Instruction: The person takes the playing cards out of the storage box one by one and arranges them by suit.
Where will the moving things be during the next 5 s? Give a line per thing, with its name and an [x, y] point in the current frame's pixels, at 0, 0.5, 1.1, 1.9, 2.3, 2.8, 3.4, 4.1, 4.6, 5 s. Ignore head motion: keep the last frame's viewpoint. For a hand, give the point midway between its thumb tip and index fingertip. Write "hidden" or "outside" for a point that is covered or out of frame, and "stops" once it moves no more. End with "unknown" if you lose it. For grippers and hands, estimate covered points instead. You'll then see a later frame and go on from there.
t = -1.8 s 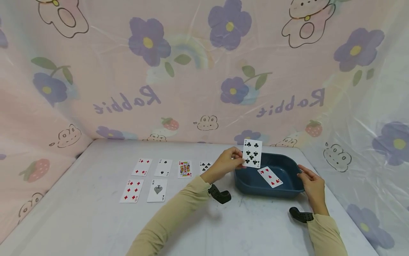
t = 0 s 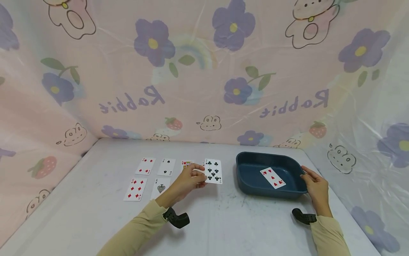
seven of clubs playing card: [213, 171] [210, 179] [210, 189] [213, 195] [212, 191] stops
left hand: [207, 175] [204, 183] [204, 191] [206, 197] [208, 195] [213, 181] [230, 167] [251, 163] [261, 165] [269, 162]

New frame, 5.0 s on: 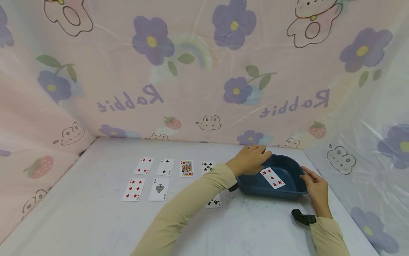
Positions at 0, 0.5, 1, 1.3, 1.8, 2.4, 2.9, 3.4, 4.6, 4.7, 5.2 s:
left hand: [269, 162] [277, 167] [274, 172] [278, 175] [278, 182] [275, 182] [272, 182] [270, 180] stops

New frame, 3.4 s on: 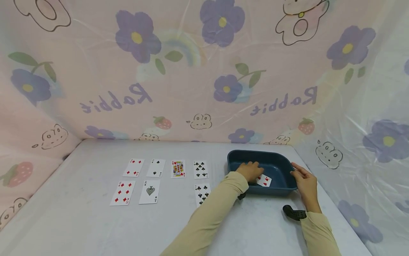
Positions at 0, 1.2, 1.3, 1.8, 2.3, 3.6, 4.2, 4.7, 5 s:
five of hearts playing card: [262, 180] [259, 179] [259, 179] [260, 179] [264, 173] [255, 158] [241, 153] [222, 155] [208, 156]
left hand: [262, 178] [260, 176] [261, 174] [261, 175] [263, 169] [250, 157] [235, 151] [216, 152] [203, 152]

